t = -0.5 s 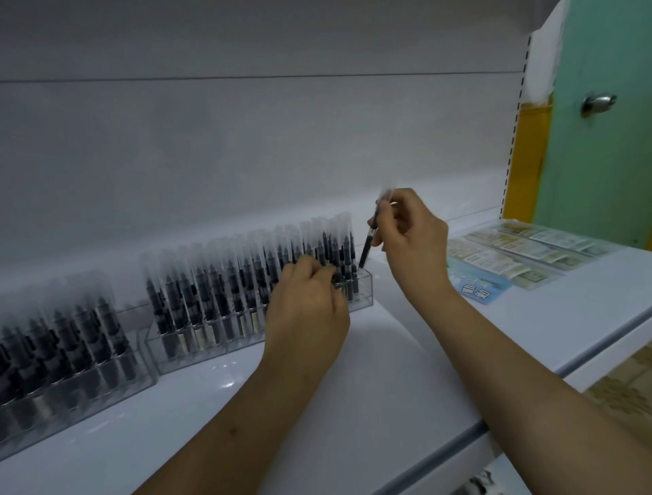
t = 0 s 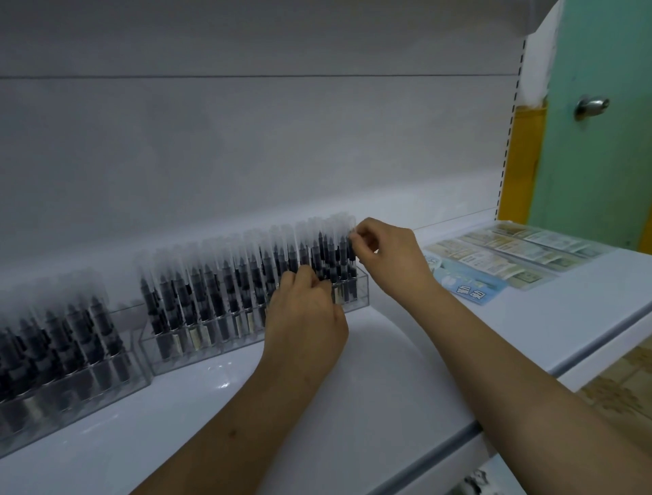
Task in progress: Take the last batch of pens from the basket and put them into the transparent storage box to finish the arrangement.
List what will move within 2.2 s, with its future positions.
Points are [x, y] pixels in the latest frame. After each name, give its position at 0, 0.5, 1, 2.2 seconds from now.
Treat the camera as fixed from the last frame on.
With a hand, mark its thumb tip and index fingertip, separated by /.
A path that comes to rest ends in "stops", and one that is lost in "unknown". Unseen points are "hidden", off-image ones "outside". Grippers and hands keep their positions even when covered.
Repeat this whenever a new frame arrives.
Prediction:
transparent storage box of pens: [255, 320] [255, 320] [262, 316] [271, 321]
transparent storage box of pens: [49, 398] [49, 398] [49, 398] [105, 358]
left hand: [323, 303]/[324, 302] [324, 312]/[327, 298] [174, 394]/[189, 352] outside
right hand: [354, 229]/[356, 239] [348, 250]/[362, 266] [296, 303]/[310, 275] [160, 423]/[141, 375]

